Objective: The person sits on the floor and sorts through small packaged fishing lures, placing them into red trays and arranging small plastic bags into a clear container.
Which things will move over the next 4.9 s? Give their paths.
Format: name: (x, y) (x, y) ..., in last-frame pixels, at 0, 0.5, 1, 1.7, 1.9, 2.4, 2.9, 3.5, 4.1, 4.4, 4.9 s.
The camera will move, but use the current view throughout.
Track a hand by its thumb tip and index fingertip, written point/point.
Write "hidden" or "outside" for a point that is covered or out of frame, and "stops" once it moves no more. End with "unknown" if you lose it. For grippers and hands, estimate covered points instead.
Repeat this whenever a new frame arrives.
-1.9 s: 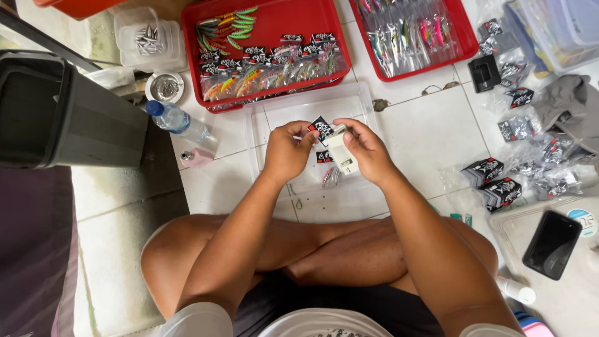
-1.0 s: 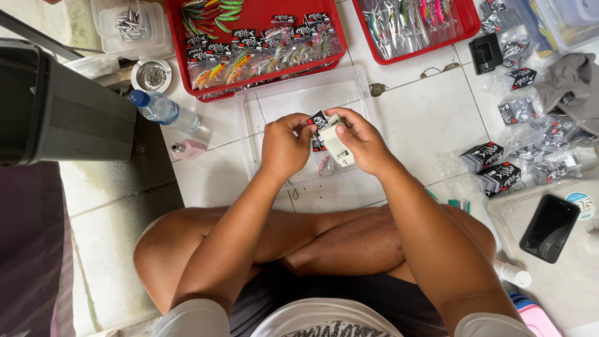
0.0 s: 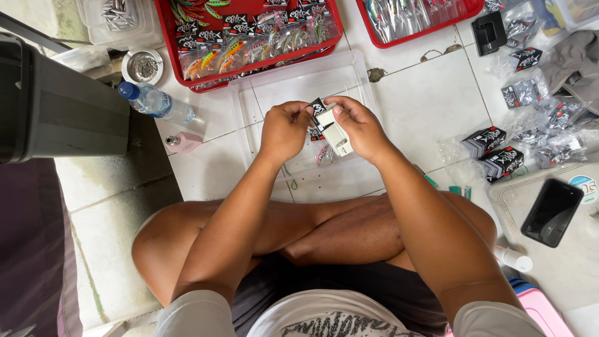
cream hole punch: (335, 132) (336, 130) (343, 128) (346, 142) (345, 140) (353, 153) (362, 148) (343, 126) (332, 126) (331, 130) (329, 135)
small lure packet with black header card: (316, 114) (317, 113) (322, 114) (243, 56) (228, 18) (255, 31) (239, 34) stops
small lure packet with black header card: (321, 148) (321, 148) (321, 148) (321, 148) (321, 148) (321, 148) (325, 147) (278, 105) (289, 118) (296, 121) (302, 122)
left hand: (308, 109)/(317, 114) (308, 109)/(318, 113) (315, 111)/(322, 113) (240, 63)/(239, 69) (226, 21)/(226, 25) (264, 32)/(254, 14) (325, 141)/(320, 128) (279, 98)/(278, 90) (293, 109)/(293, 103) (298, 112)/(300, 106) (295, 112)/(304, 108)
right hand: (338, 106)/(325, 102) (338, 105)/(325, 102) (339, 104)/(334, 100) (335, 130)/(337, 125) (330, 133)/(337, 127) (336, 142)/(340, 143) (345, 138)/(351, 135) (337, 115)/(330, 96) (326, 131)/(323, 100) (324, 131)/(320, 103) (322, 129)/(315, 107)

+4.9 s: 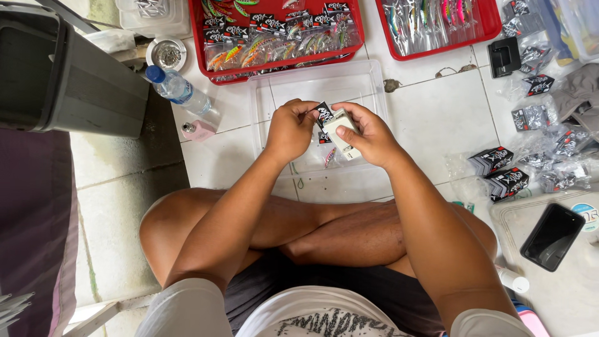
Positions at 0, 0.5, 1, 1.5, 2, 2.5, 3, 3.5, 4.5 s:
cream hole punch: (343, 136) (344, 138) (345, 136) (348, 136) (348, 133) (365, 141) (365, 162) (365, 159) (366, 151)
small lure packet with black header card: (321, 119) (325, 119) (327, 119) (328, 120) (329, 119) (317, 109) (261, 74) (232, 29) (237, 31)
small lure packet with black header card: (329, 152) (329, 152) (329, 152) (329, 152) (329, 152) (329, 152) (329, 152) (329, 152) (332, 136)
left hand: (313, 110)/(321, 108) (319, 114)/(326, 112) (320, 114)/(327, 112) (323, 116)/(328, 115) (322, 115)/(327, 112) (307, 103)/(314, 100) (254, 79)/(255, 75) (220, 39)/(216, 13) (333, 137)/(331, 128)
right hand: (337, 129)/(332, 108) (346, 121)/(338, 106) (346, 120)/(337, 107) (344, 120)/(336, 104) (344, 119)/(337, 105) (359, 129)/(355, 120) (349, 150)/(352, 146) (349, 145)/(352, 149) (354, 138)/(354, 133)

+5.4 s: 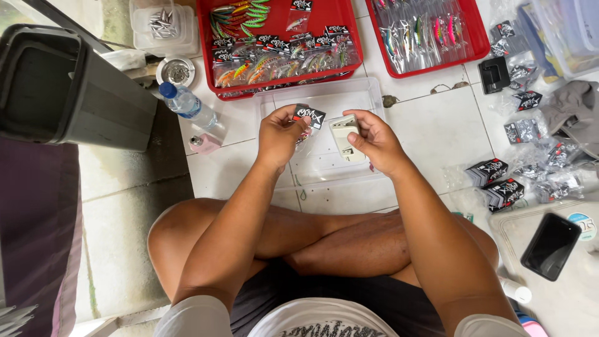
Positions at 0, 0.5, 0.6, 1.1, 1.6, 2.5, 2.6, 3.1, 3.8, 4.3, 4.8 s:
cream hole punch: (347, 139) (345, 144) (345, 146) (346, 149) (346, 148) (346, 147) (345, 147) (363, 150) (365, 174) stops
small lure packet with black header card: (306, 124) (317, 128) (320, 130) (324, 132) (326, 132) (330, 133) (329, 133) (326, 136) (271, 100) (252, 32) (247, 50)
left hand: (310, 118)/(307, 110) (320, 127)/(323, 109) (314, 123)/(323, 110) (319, 127)/(324, 120) (323, 128)/(327, 122) (324, 130)/(329, 126) (324, 130)/(329, 126) (319, 128)/(322, 123) (272, 106)/(261, 95) (254, 42)/(237, 25) (249, 65)/(246, 60)
right hand: (348, 136)/(344, 113) (346, 137)/(339, 119) (344, 140)/(338, 121) (345, 136)/(338, 122) (347, 132)/(339, 122) (345, 126)/(338, 123) (344, 127)/(339, 123) (356, 132)/(352, 132) (346, 168)/(354, 165) stops

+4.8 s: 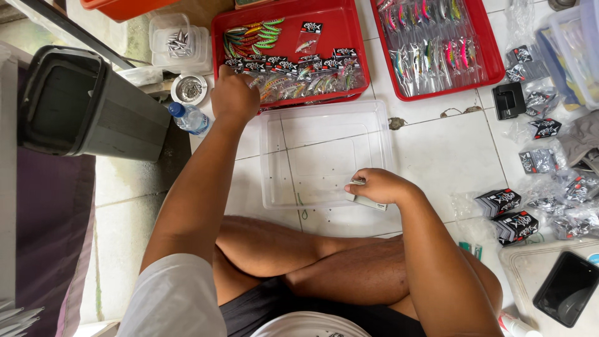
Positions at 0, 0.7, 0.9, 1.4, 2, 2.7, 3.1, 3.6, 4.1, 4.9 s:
cream hole punch: (367, 197) (364, 193) (364, 179) (428, 170) (414, 176) hidden hidden (407, 209) stops
small lure packet with black header card: (253, 73) (284, 78) (284, 78) (284, 78) (284, 78) (284, 78) (284, 78) hidden hidden hidden
clear plastic container: (327, 154) (327, 154) (327, 154) (327, 154) (327, 154) (329, 159) (340, 172) (440, 114) (574, 84) (584, 67)
red tray of long bagged lures: (436, 41) (436, 41) (436, 41) (436, 41) (436, 41) (436, 41) (436, 41) (436, 41) (436, 41) (448, 38)
left hand: (255, 87)/(252, 82) (288, 177)/(289, 163) (292, 188)/(296, 173) (283, 178)/(280, 161) (277, 167)/(268, 153) (266, 173)/(261, 164) (274, 181)/(269, 169) (296, 168)/(302, 160) (369, 150)/(368, 142) (415, 136)/(419, 107)
right hand: (347, 189)/(354, 186) (348, 189)/(356, 180) (355, 173)/(358, 164) (440, 152)/(443, 161) (426, 166)/(431, 170) (407, 155)/(406, 174) (400, 174)/(413, 167) (513, 165)/(517, 147) (583, 160)/(589, 165) (574, 150)/(577, 156)

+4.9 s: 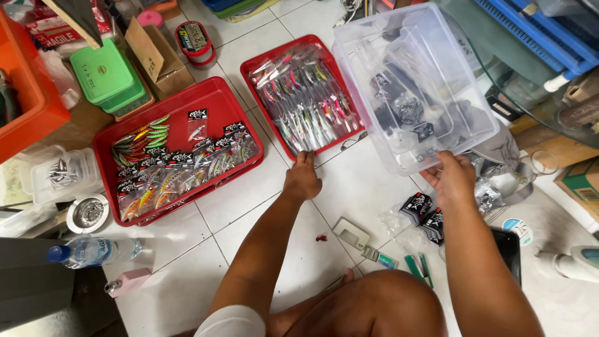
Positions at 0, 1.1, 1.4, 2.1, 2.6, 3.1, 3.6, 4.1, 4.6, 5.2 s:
clear plastic container: (414, 86) (400, 93) (394, 109) (388, 119) (339, 139) (317, 151) (318, 164) stops
red tray of long bagged lures: (303, 97) (312, 166) (310, 169) (288, 214) (255, 236) (249, 239) (245, 239) (245, 232) stops
left hand: (318, 181)/(312, 155) (312, 241)/(315, 230) (315, 252)/(311, 236) (251, 297)/(249, 282) (195, 313)/(189, 303) (173, 284)/(160, 279) (179, 283)/(173, 287) (172, 279)/(164, 264) (178, 261)/(171, 246) (190, 257)/(192, 243)
right hand: (440, 150)/(446, 153) (418, 156)/(423, 159) (416, 172)/(421, 175) (411, 177)/(418, 179) (373, 177)/(380, 179) (348, 189)/(358, 193) (305, 248)/(319, 240) (318, 225)/(321, 209) (346, 243)/(344, 227) (316, 264)/(319, 260)

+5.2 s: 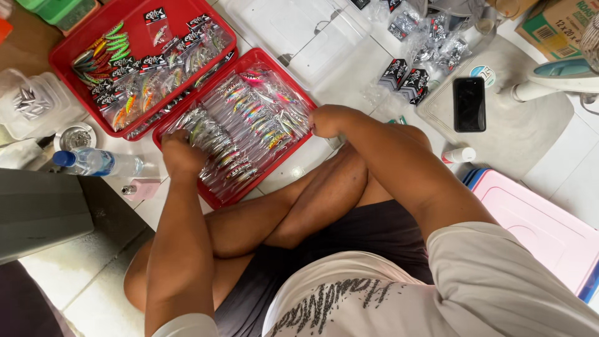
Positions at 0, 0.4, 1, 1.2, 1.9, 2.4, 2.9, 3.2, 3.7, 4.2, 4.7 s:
pale green lure in clear bag: (195, 131) (171, 112) (206, 154) (209, 149) hidden hidden hidden hidden hidden hidden hidden
pink lure in clear bag: hidden hidden hidden hidden hidden hidden (230, 115) (233, 71) (200, 89) (203, 85) (217, 103)
bagged stack of black header cards: (394, 74) (394, 74) (394, 74) (394, 74) (394, 74) (394, 74) (394, 74) (394, 74) (394, 74) (365, 75) (337, 88)
left hand: (194, 150)/(192, 139) (172, 125)/(168, 115) (196, 166)/(200, 154) (193, 171)/(191, 165) (231, 129)/(230, 124) (230, 136)/(236, 130) (230, 112)/(228, 109) (211, 85)/(157, 60) (161, 89)/(141, 80) (180, 85)/(161, 76) (197, 88)/(186, 73)
right hand: (312, 131)/(314, 131) (299, 131)/(304, 127) (312, 116)/(310, 111) (313, 114)/(311, 108) (343, 88)/(333, 79) (420, 50)/(415, 47) (418, 61)/(414, 58) (428, 60)/(424, 56) (390, 87)/(404, 47) (366, 91)/(370, 73) (352, 102)/(330, 80)

